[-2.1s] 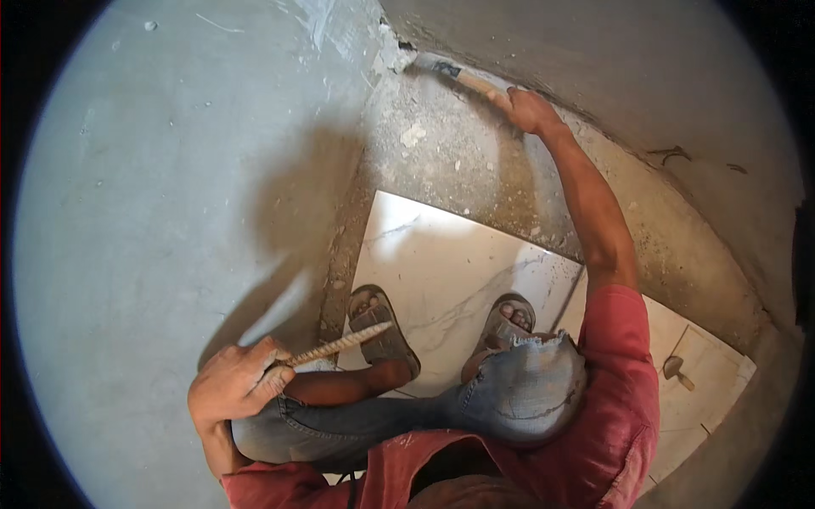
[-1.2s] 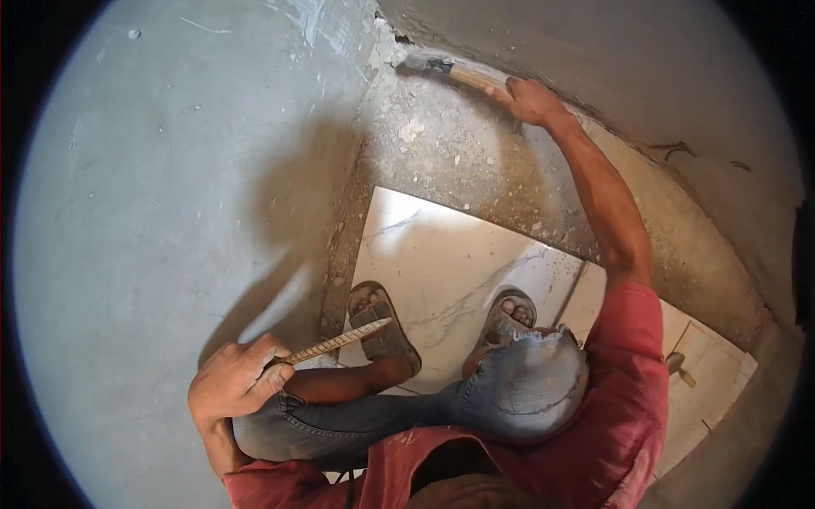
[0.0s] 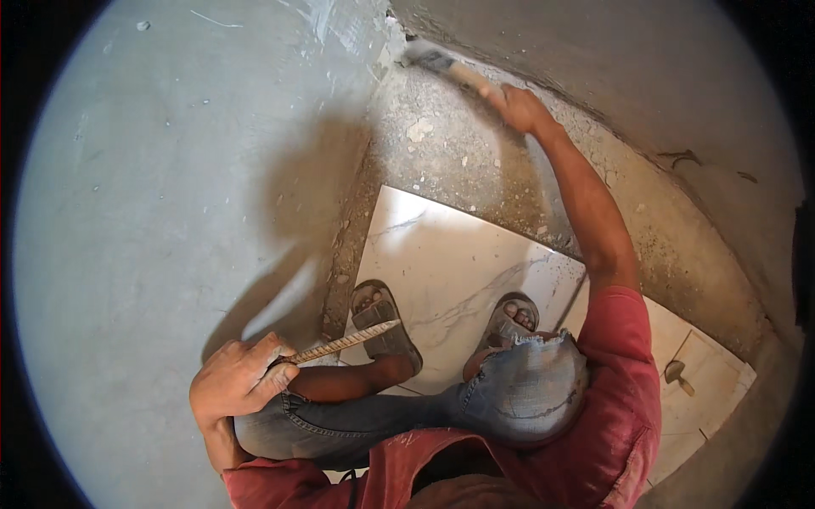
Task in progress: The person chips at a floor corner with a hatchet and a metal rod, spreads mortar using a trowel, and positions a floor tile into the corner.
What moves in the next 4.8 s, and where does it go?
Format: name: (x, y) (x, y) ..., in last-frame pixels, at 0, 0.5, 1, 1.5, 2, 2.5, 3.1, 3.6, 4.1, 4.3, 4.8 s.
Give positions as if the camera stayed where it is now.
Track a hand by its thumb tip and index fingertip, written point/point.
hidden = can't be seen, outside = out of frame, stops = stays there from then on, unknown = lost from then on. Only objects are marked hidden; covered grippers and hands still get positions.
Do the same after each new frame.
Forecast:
hatchet with wooden handle: (461, 73) (432, 83) (479, 147) (491, 183) (644, 184) (506, 153) (442, 160) (441, 156) (439, 167) (483, 155) (469, 167)
ribbed metal rod: (334, 346) (329, 342) (317, 277) (359, 191) (414, 126) (415, 109) (403, 92) (401, 95) (404, 99) (403, 99) (403, 124)
left hand: (297, 371)/(287, 354) (295, 366)/(282, 350) (286, 317)/(281, 304) (362, 193)/(369, 196) (420, 124)/(428, 122) (416, 98)/(421, 100) (403, 81)/(411, 83) (395, 82)/(404, 85) (398, 87)/(409, 92) (397, 85)/(398, 89) (404, 122)/(414, 122)
right hand: (479, 93)/(491, 91) (451, 99)/(462, 113) (494, 189)/(507, 183) (497, 207)/(496, 201) (614, 244)/(627, 205) (467, 183)/(478, 169) (434, 179)/(448, 175) (427, 178)/(437, 178) (434, 187)/(439, 191) (457, 182)/(460, 189) (449, 196)/(456, 200)

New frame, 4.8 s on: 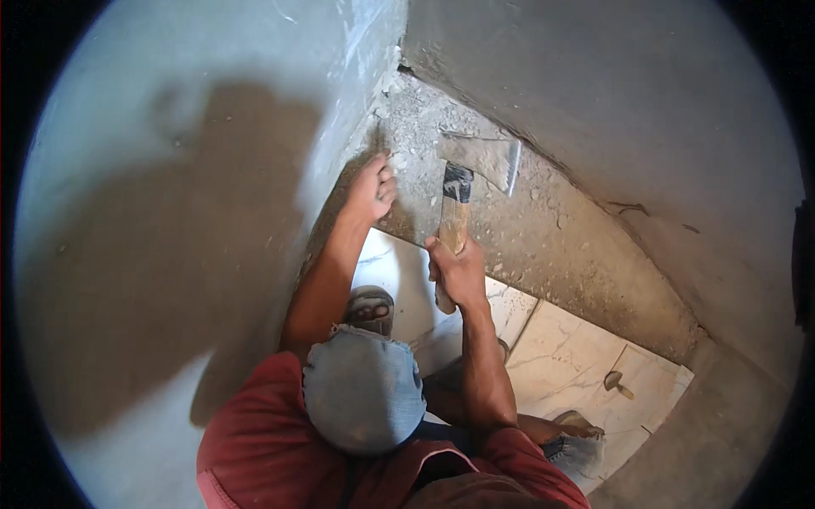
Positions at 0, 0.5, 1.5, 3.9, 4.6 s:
hatchet with wooden handle: (455, 210) (497, 211) (432, 221) (466, 230) (523, 223)
ribbed metal rod: (381, 153) (378, 169) (402, 149) (405, 141) (369, 151)
left hand: (382, 151)/(392, 153) (379, 162)/(391, 163) (407, 136)/(415, 140) (402, 128)/(412, 132) (373, 163)/(369, 165)
right hand: (434, 237)/(439, 240) (462, 230)/(466, 237) (409, 233)/(409, 242) (451, 238)/(450, 234) (479, 233)/(478, 233)

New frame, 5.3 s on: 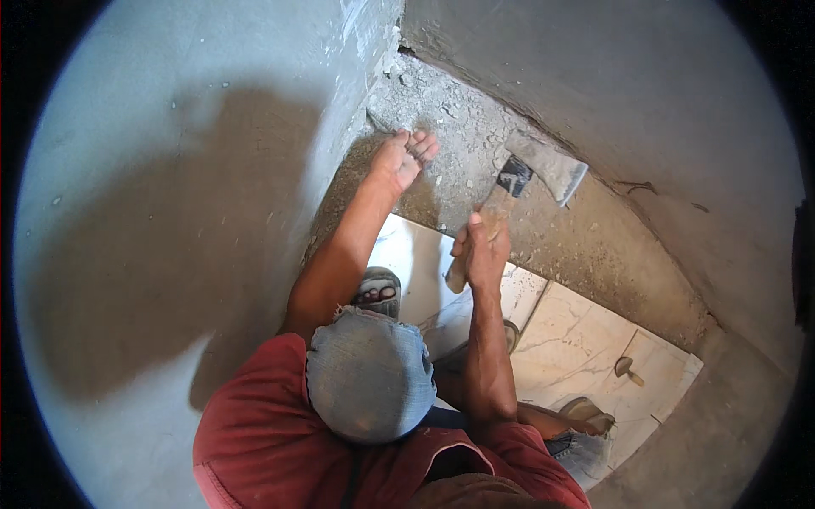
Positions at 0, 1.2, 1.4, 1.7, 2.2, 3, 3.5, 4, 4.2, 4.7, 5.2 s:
hatchet with wooden handle: (500, 204) (615, 266) (430, 191) (631, 280) (570, 266) (514, 191) (497, 194) (575, 240) (434, 197) (435, 198) (514, 192)
ribbed metal rod: (404, 143) (397, 121) (395, 124) (390, 124) (397, 121) (379, 136) (395, 140) (409, 126) (402, 119) (398, 128) (420, 139)
left hand: (405, 127)/(410, 127) (394, 106)/(410, 107) (396, 99)/(410, 102) (392, 107)/(402, 108) (401, 104)/(414, 105) (383, 136)/(391, 144) (391, 127)/(403, 128) (402, 112)/(413, 112) (399, 111)/(415, 110) (394, 116)/(404, 118) (409, 151)/(402, 150)
right hand: (476, 214)/(477, 207) (528, 217)/(514, 215) (418, 202)/(423, 207) (546, 224)/(537, 219) (483, 213)/(473, 218) (478, 206)/(477, 214) (473, 208)/(474, 206) (521, 221)/(516, 208) (425, 206)/(429, 210) (420, 218)/(422, 222) (487, 203)/(482, 211)

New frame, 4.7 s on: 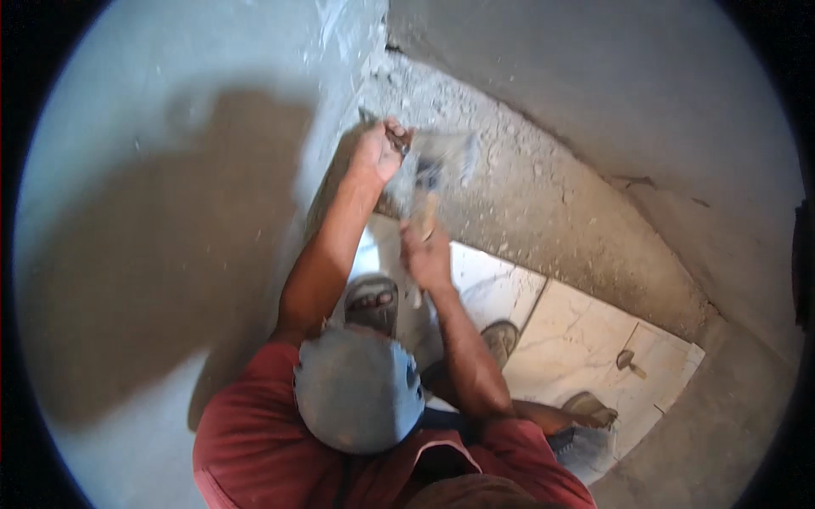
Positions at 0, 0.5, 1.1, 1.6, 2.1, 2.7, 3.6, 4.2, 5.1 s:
hatchet with wooden handle: (425, 201) (507, 193) (499, 198) (425, 218) (424, 210) (509, 206) (488, 209) (531, 201) (491, 203)
ribbed metal rod: (386, 130) (408, 139) (379, 156) (387, 144) (387, 139) (380, 135) (378, 141) (355, 153) (378, 166)
left hand: (381, 118)/(392, 119) (398, 152)/(390, 151) (383, 144)/(390, 146) (385, 123)/(396, 126) (389, 124)/(399, 125) (383, 123)/(393, 124) (376, 124)/(387, 127) (355, 158)/(350, 160) (379, 153)/(386, 156)
right hand: (410, 222)/(413, 226) (479, 205)/(475, 213) (471, 213)/(472, 212) (418, 229)/(417, 239) (410, 226)/(413, 228) (467, 219)/(464, 229) (435, 226)/(434, 234) (480, 213)/(476, 223) (464, 219)/(467, 211)

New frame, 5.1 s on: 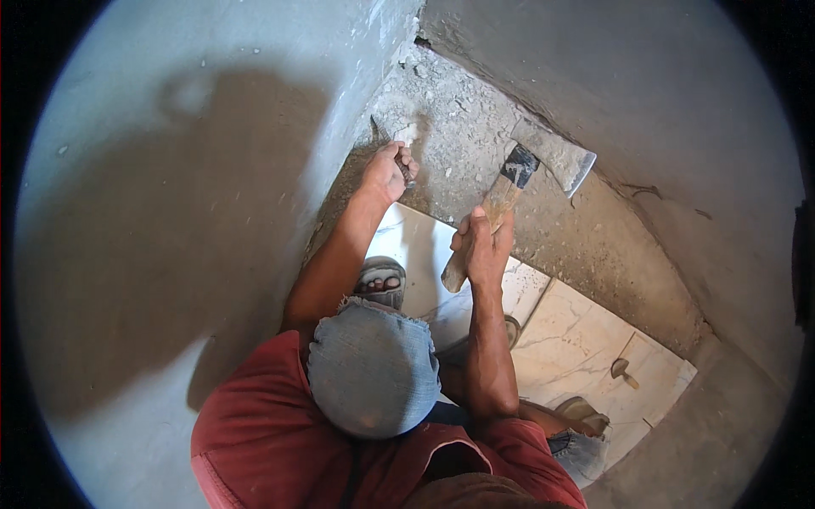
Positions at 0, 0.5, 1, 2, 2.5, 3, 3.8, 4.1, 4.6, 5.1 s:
hatchet with wooden handle: (504, 193) (454, 187) (433, 194) (503, 179) (446, 189) (456, 218) (451, 233) (452, 245) (452, 199) (475, 210)
ribbed metal rod: (393, 151) (414, 122) (397, 137) (383, 154) (382, 141) (386, 142) (390, 131) (389, 129) (393, 127) (398, 123)
left hand: (395, 138)/(402, 142) (417, 110)/(424, 109) (409, 116)/(418, 116) (383, 133)/(393, 131) (383, 134)/(388, 133) (382, 123)/(397, 123) (391, 114)/(395, 112) (389, 112)/(393, 113) (394, 111)/(398, 115) (401, 110)/(409, 113)
right hand: (478, 206)/(481, 199) (452, 205)/(460, 209) (426, 207)/(427, 211) (487, 189)/(487, 169) (458, 205)/(458, 185) (458, 229)/(463, 212) (450, 217)/(447, 203) (454, 224)/(449, 209) (454, 203)/(456, 196) (475, 218)/(481, 207)

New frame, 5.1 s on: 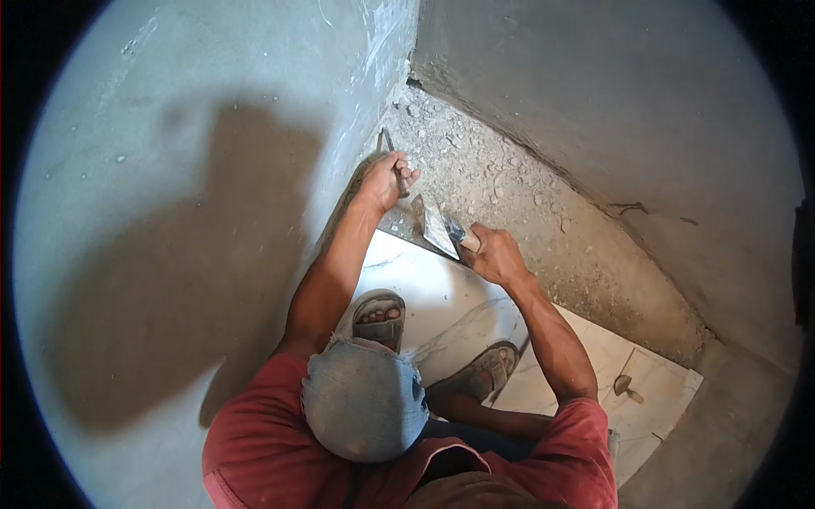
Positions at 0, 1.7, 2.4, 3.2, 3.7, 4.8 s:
hatchet with wooden handle: (467, 239) (455, 129) (532, 164) (519, 187) (559, 201) (492, 191)
ribbed metal rod: (395, 163) (414, 108) (397, 157) (402, 158) (420, 139) (417, 138)
left hand: (397, 150)/(405, 153) (402, 101)/(416, 96) (396, 140)/(402, 140) (403, 146)/(410, 149) (417, 129)/(422, 126) (412, 124)/(417, 124)
right hand: (468, 246)/(473, 236) (452, 140)/(464, 143) (517, 168)/(518, 172) (508, 192)/(505, 200) (549, 200)/(544, 205) (477, 192)/(479, 195)

